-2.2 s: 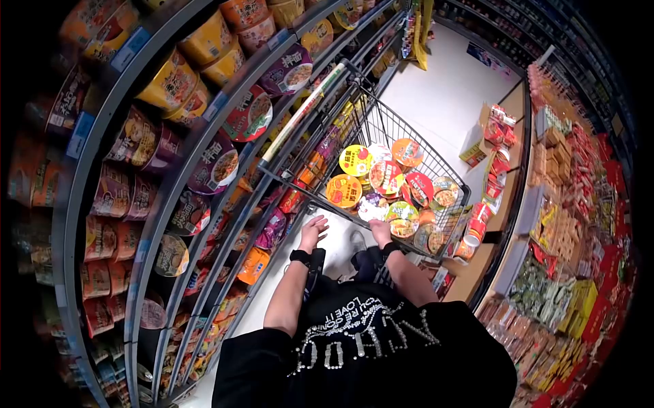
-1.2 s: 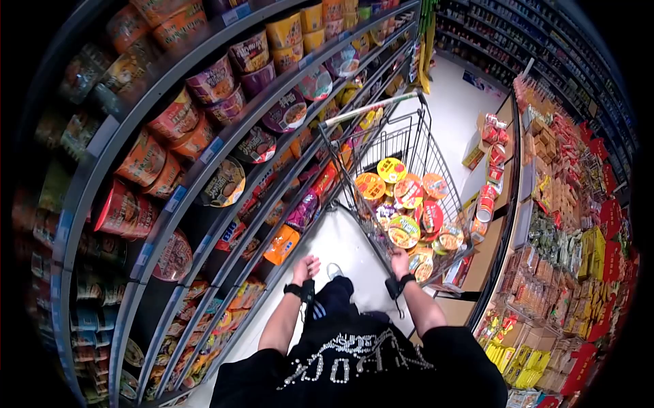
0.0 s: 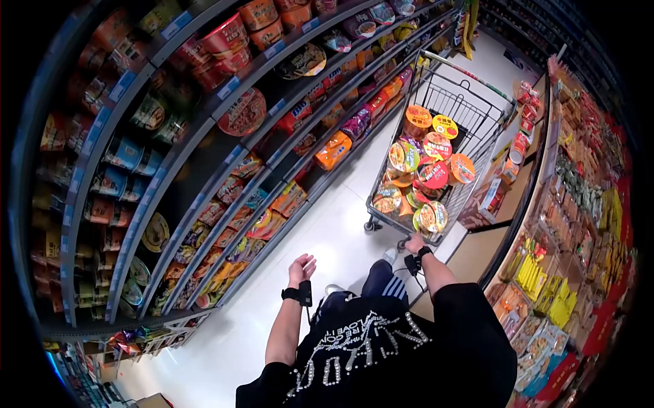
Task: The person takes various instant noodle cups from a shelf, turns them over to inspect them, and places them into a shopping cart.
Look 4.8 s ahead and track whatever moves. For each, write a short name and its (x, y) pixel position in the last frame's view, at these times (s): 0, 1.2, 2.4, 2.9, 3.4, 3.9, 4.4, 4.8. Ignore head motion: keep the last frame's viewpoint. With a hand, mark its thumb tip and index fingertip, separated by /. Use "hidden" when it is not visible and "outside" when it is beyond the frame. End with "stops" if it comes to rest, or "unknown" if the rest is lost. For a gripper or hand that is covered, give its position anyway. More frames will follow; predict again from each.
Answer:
metal shopping cart: (439, 153) (432, 130) stops
brown instant noodle cup: (386, 200) (386, 200) (362, 168) (338, 170) (318, 183) (326, 183) (337, 183) (331, 181)
left hand: (303, 257)/(306, 252) (370, 190)/(374, 190) (357, 163)/(345, 152) (300, 171)/(306, 165) (281, 187)/(291, 181) (289, 187)/(298, 180) (301, 184)/(310, 179) (295, 184)/(304, 179)
right hand: (402, 241)/(409, 231) (404, 193)/(406, 192) (383, 145)/(373, 155) (348, 151)/(331, 152) (325, 167)/(318, 169) (332, 167)/(323, 167) (347, 167)/(340, 166) (338, 165)/(332, 164)

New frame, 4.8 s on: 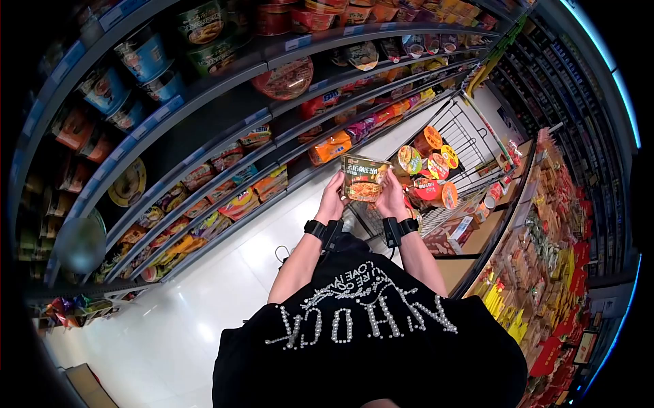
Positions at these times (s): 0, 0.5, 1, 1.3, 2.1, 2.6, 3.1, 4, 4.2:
brown instant noodle cup: (364, 178) (361, 176) (412, 46) outside outside hidden hidden hidden hidden
brown instant noodle cup: (413, 220) (413, 220) (413, 220) (413, 220) (413, 220) (413, 220) (413, 220) (411, 209) (409, 206)
left hand: (340, 170)/(348, 168) (341, 169)/(346, 163) (412, 46)/(402, 33) outside outside (420, 56)/(419, 50) (375, 178)/(377, 177) (408, 207)/(403, 200) (408, 200)/(402, 194)
right hand: (391, 166)/(380, 163) (386, 163)/(380, 159) (432, 43)/(444, 32) outside outside (403, 84)/(401, 80) (424, 220)/(423, 215) (424, 212)/(424, 209) (419, 212)/(417, 208)

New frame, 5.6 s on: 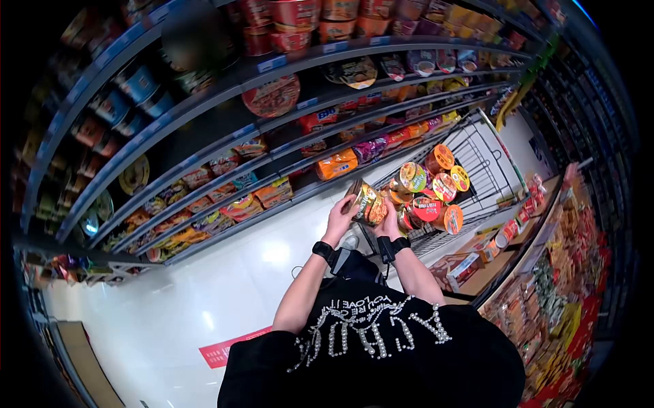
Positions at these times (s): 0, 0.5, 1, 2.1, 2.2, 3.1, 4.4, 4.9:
brown instant noodle cup: (367, 204) (328, 215) (345, 218) (343, 223) (341, 223) (344, 221) outside outside
left hand: (360, 205)/(355, 195) (324, 207)/(306, 196) (324, 210)/(323, 198) (321, 215)/(324, 205) (320, 215)/(324, 206) (322, 214)/(325, 206) outside outside
right hand: (387, 196)/(373, 194) (355, 215)/(348, 213) (369, 204)/(359, 201) (367, 208)/(356, 205) (367, 209)/(357, 205) (369, 209)/(359, 208) outside outside

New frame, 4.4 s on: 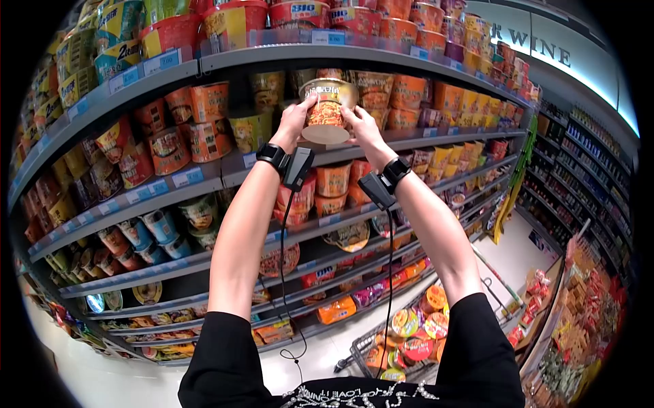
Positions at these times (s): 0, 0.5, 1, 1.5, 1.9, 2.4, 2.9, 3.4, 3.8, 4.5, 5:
brown instant noodle cup: (327, 109) (326, 109) (330, 118) (333, 123) stops
green instant noodle cup: (405, 322) (405, 322) (405, 322) (405, 322) (405, 322) (405, 322) (401, 324) (390, 330) (382, 319) (346, 333) (327, 365)
left hand: (313, 92)/(319, 103) (327, 102)/(330, 108) (333, 121)/(319, 111) (325, 138)/(321, 126) (359, 302)/(362, 297) (368, 349)/(372, 346) (380, 330)/(380, 330) (378, 332)/(378, 323) (376, 318)/(372, 313) (344, 332)/(339, 322) (302, 361)/(319, 358)
right hand: (344, 104)/(348, 106) (336, 105)/(341, 114) (349, 123)/(353, 113) (359, 167)/(359, 151) (387, 307)/(385, 303) (409, 366)/(409, 362) (413, 315)/(418, 312) (409, 325)/(410, 317) (401, 318)/(398, 311) (365, 328)/(367, 319) (339, 360)/(341, 348)

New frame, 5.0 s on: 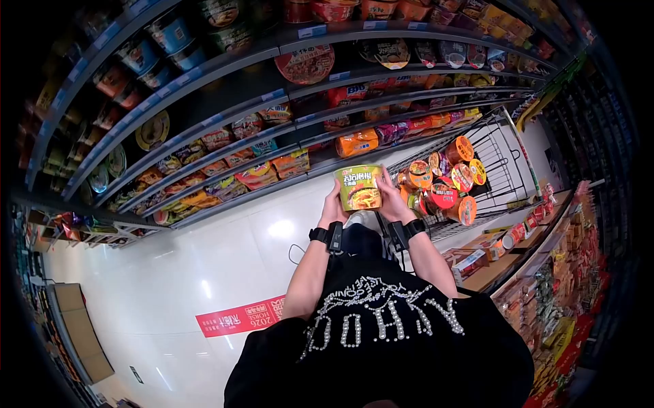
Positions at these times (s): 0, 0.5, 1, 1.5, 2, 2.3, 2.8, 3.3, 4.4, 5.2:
green instant noodle cup: (360, 188) (350, 193) (344, 192) (341, 189) (343, 192) (342, 195) (335, 172) outside outside outside
left hand: (337, 176)/(355, 174) (327, 179)/(338, 174) (320, 180)/(328, 174) (317, 177)/(325, 171) (319, 180)/(326, 174) (319, 183)/(326, 177) (318, 162)/(319, 158) outside outside outside
right hand: (381, 176)/(380, 165) (366, 184)/(371, 165) (364, 176)/(361, 163) (360, 172)/(358, 160) (363, 175)/(361, 162) (363, 179)/(360, 166) (355, 152)/(352, 141) outside outside outside

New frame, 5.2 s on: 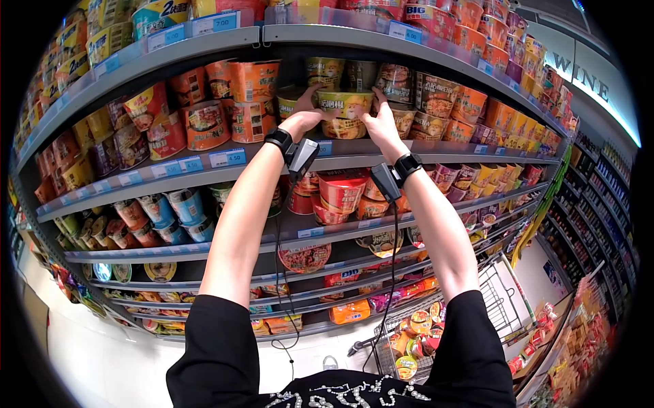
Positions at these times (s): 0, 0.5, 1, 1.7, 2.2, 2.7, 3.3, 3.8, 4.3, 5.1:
green instant noodle cup: (343, 114) (345, 114) (342, 118) (344, 121) (341, 137) hidden hidden hidden hidden hidden
left hand: (338, 111)/(322, 82) (334, 108)/(318, 84) (336, 101)/(313, 95) (337, 114)/(321, 96) (285, 201)/(281, 187) (232, 404)/(234, 404) (230, 402)/(232, 399) (233, 406)/(235, 404) outside/(247, 407) (378, 345)/(379, 345)
right hand: (357, 106)/(375, 89) (359, 108)/(372, 89) (368, 102)/(373, 96) (371, 112)/(371, 105) (393, 193)/(388, 186) (388, 406)/(382, 405) outside outside outside (428, 356)/(425, 356)

